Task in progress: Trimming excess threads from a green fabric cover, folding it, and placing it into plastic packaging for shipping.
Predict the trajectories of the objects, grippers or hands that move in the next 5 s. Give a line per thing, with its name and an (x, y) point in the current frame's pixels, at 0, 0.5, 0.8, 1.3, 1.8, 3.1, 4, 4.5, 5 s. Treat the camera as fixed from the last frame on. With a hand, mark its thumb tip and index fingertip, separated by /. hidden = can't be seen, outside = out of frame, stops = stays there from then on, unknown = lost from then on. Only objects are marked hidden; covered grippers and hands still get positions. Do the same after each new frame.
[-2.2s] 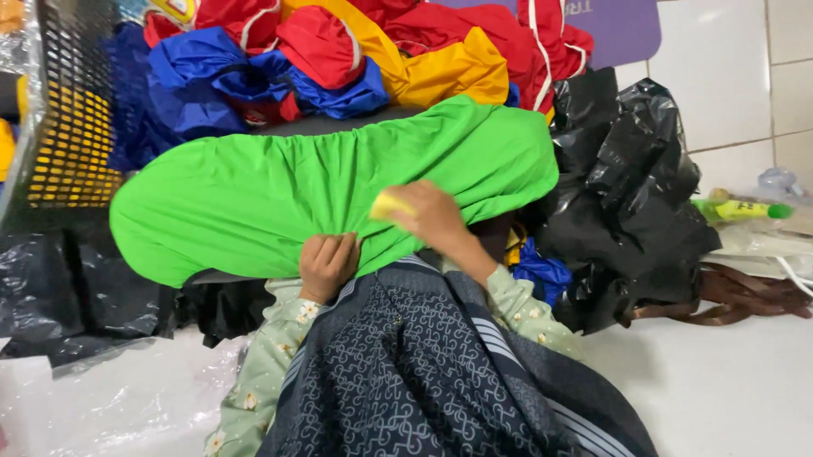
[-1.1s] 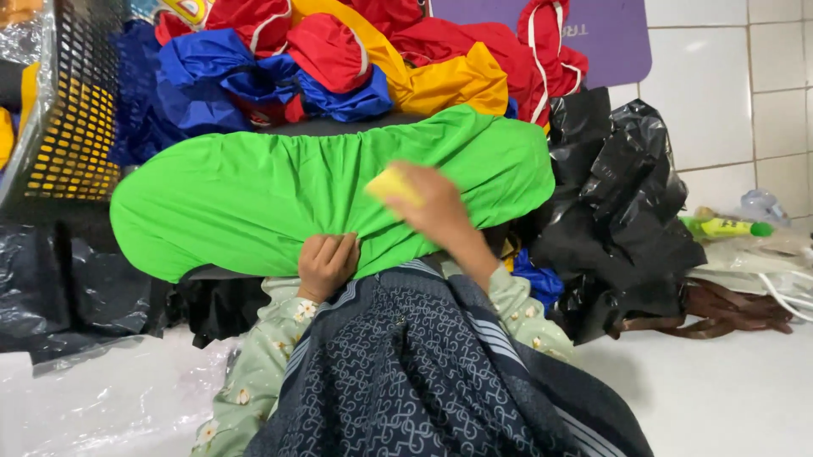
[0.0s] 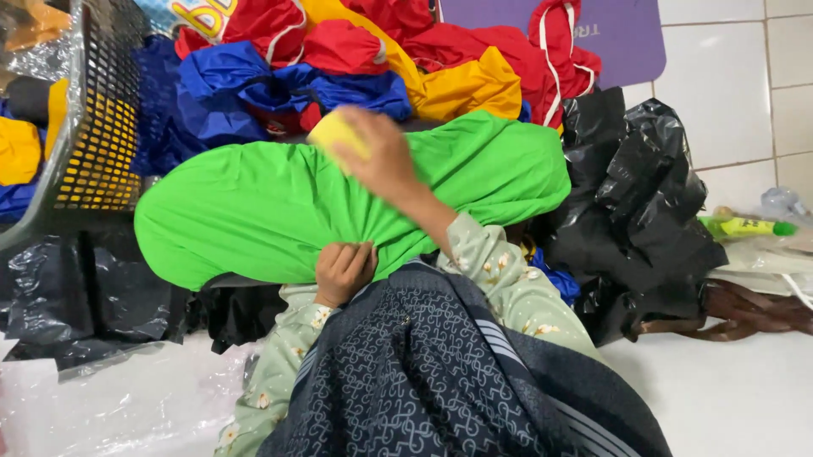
green fabric seat cover: (349, 203) (349, 208) (344, 203) (351, 200) (350, 200) (348, 198) (390, 177) (416, 173) (424, 178)
yellow sponge: (338, 136) (363, 94) (370, 202) (371, 230) (511, 143) (389, 200) (428, 188) (564, 178) (574, 171)
left hand: (373, 249)/(371, 245) (376, 250)/(370, 251) (372, 248)/(369, 245) (369, 246)/(370, 245) (124, 240)/(147, 247) (125, 214)/(124, 231) (218, 153)/(241, 137) (308, 240)/(283, 204) (326, 223)/(333, 216)
right hand: (333, 149)/(340, 111) (359, 97)/(369, 74) (368, 208)/(366, 182) (364, 242)/(361, 223) (507, 144)/(526, 129) (379, 208)/(385, 186) (432, 192)/(428, 175) (546, 184)/(565, 174) (555, 171)/(565, 171)

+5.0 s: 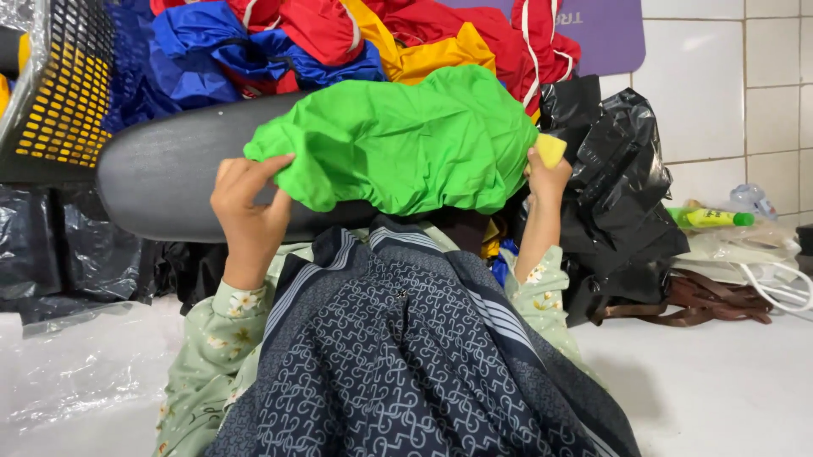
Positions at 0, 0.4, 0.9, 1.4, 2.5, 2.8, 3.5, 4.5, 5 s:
green fabric seat cover: (396, 142) (420, 136) (363, 212) (307, 183) (298, 155) (366, 30) (296, 139) (312, 150) (309, 155)
yellow sponge: (550, 150) (623, 102) (746, 114) (438, 193) (587, 81) (630, 58) (491, 177) (538, 186) (545, 154)
left hand: (288, 169)/(293, 159) (270, 170)/(276, 163) (60, 202)/(77, 204) (89, 202)/(113, 186) (35, 181)/(40, 156) unknown
right hand: (531, 149)/(542, 149) (608, 100)/(622, 108) (713, 108)/(743, 113) (459, 202)/(430, 178) (573, 100)/(576, 86) (604, 65)/(624, 54) (473, 162)/(485, 157) (505, 178)/(513, 170) (519, 161)/(551, 146)

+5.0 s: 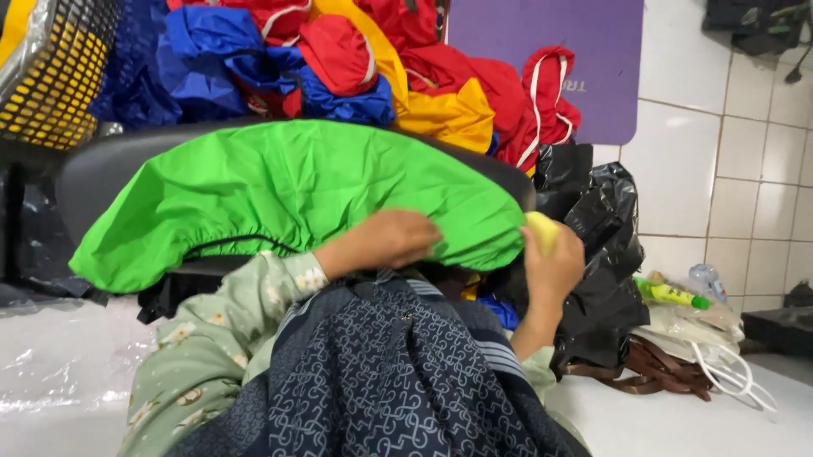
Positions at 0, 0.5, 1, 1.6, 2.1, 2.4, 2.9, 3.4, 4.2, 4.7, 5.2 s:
green fabric seat cover: (311, 188) (358, 190) (357, 167) (352, 182) (304, 182) (297, 200) (301, 187) (301, 196) (297, 192) (294, 186) (302, 183)
yellow sponge: (541, 231) (474, 215) (475, 202) (476, 203) (428, 225) (508, 210) (513, 204) (491, 200) (360, 245) (359, 208) (342, 216)
yellow fabric seat cover: (447, 118) (447, 118) (434, 113) (453, 82) (451, 101) stops
left hand: (433, 242)/(434, 234) (421, 135)/(437, 136) (411, 118)/(426, 98) (433, 93)/(445, 55) (408, 227)/(427, 185) (395, 256)/(410, 235) (385, 247)/(383, 240) (343, 263)/(350, 254) (342, 263)/(345, 258) (341, 236)/(341, 213) (337, 225)/(336, 202)
right hand: (515, 232)/(547, 224) (463, 211)/(482, 211) (467, 194)/(482, 204) (466, 198)/(484, 204) (425, 231)/(444, 210) (488, 212)/(514, 202) (503, 205)/(521, 201) (474, 207)/(496, 202) (365, 241)/(373, 221) (372, 211)/(374, 199) (330, 261)/(331, 244)

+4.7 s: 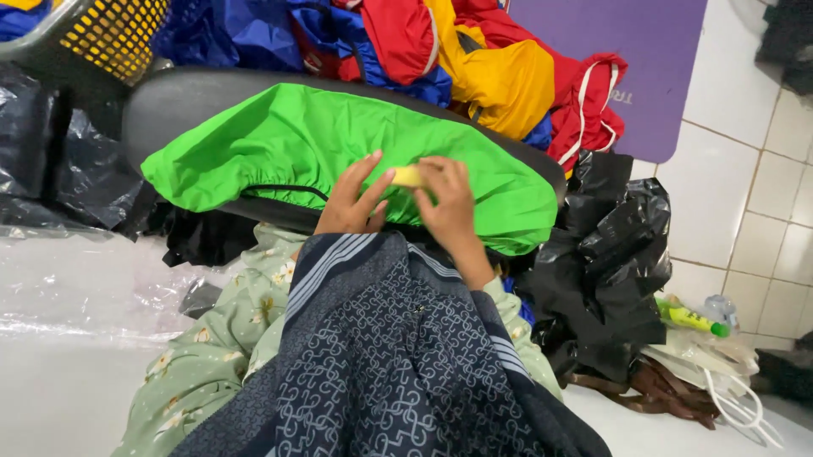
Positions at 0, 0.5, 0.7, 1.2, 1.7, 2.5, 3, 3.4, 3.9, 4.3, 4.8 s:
green fabric seat cover: (349, 142) (352, 144) (357, 154) (353, 152) (350, 142) (352, 161) (354, 158) (348, 151) (366, 153) (343, 148) (378, 162)
yellow sponge: (406, 176) (386, 184) (334, 99) (256, 110) (334, 169) (78, 112) (73, 136) (280, 206) (254, 146) (271, 232) (275, 237)
left hand: (388, 199)/(395, 174) (379, 192)/(383, 168) (321, 106)/(325, 94) (259, 123)/(240, 106) (331, 181)/(322, 154) (103, 124)/(59, 109) (95, 147)/(58, 138) (283, 220)/(274, 186) (187, 198)/(170, 191) (167, 160)/(146, 167) (265, 186)/(253, 151)
right hand: (418, 182)/(423, 169) (366, 227)/(369, 211) (362, 224)/(362, 210) (362, 226)/(361, 209) (335, 227)/(336, 199) (340, 220)/(329, 200) (339, 221)/(330, 199) (293, 212)/(284, 182) (263, 151)/(263, 125) (287, 235)/(287, 218) (293, 243)/(285, 224)

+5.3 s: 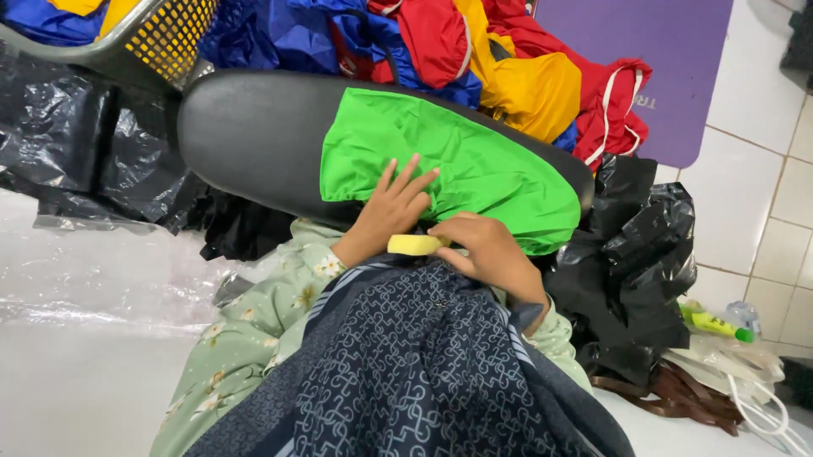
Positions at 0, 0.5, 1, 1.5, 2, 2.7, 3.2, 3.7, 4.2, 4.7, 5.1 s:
green fabric seat cover: (438, 165) (449, 166) (439, 161) (441, 161) (434, 165) (420, 159) (415, 156) (416, 156) (407, 153) (389, 148) (386, 151)
yellow sponge: (413, 245) (365, 102) (499, 118) (622, 184) (536, 243) (472, 170) (518, 138) (561, 190) (454, 196) (422, 167) (464, 127)
left hand: (429, 205)/(423, 202) (434, 222)/(431, 198) (429, 213)/(434, 190) (424, 210)/(429, 186) (437, 225)/(451, 203) (452, 229)/(452, 218) (450, 234)/(442, 206) (444, 228)/(440, 207) (435, 225)/(438, 216) (421, 235)/(433, 231) (413, 215)/(410, 216)
right hand: (432, 247)/(426, 232) (374, 119)/(381, 107) (491, 128)/(500, 124) (610, 195)/(618, 206) (540, 249)/(543, 249) (483, 176)/(464, 165) (518, 152)/(526, 154) (561, 202)/(558, 204) (465, 203)/(464, 205) (432, 174)/(418, 162) (464, 135)/(470, 135)

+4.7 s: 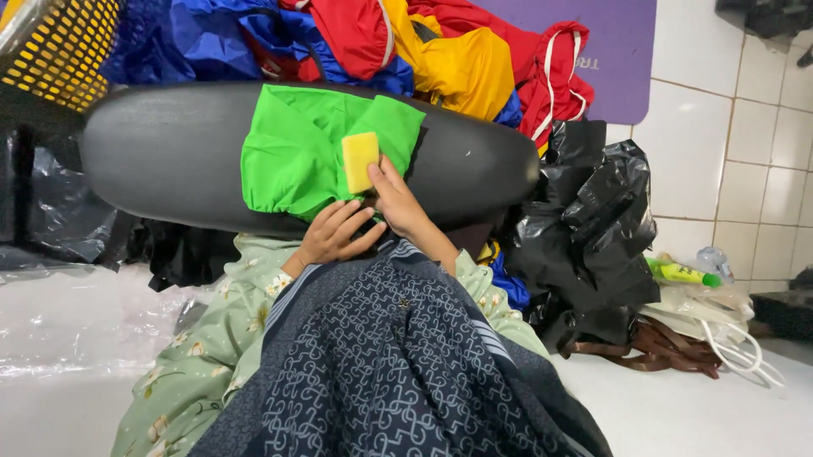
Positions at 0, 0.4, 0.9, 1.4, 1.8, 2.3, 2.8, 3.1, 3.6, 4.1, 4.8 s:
green fabric seat cover: (324, 146) (323, 150) (317, 142) (284, 129) (299, 165) (299, 169) (348, 124) (355, 149) (357, 150) (384, 170) (418, 165)
yellow sponge: (362, 161) (401, 114) (451, 117) (299, 179) (367, 106) (370, 137) (325, 171) (406, 102) (413, 86) (380, 148) (407, 184)
left hand: (370, 232)/(381, 225) (361, 212)/(359, 213) (324, 209)/(309, 193) (242, 194)/(216, 173) (245, 200)/(207, 176) (250, 208)/(237, 204) (344, 192)/(350, 191) (352, 211)/(352, 216) (350, 208)/(350, 216) (405, 199)/(414, 192) (419, 150)/(413, 124)
right hand: (373, 167)/(358, 157) (402, 122)/(409, 122) (454, 126)/(458, 131) (316, 184)/(322, 173) (367, 113)/(378, 119) (371, 148)/(385, 145) (339, 178)/(348, 164) (408, 107)/(419, 109) (407, 98)/(417, 100) (398, 162)/(388, 151) (414, 190)/(427, 189)

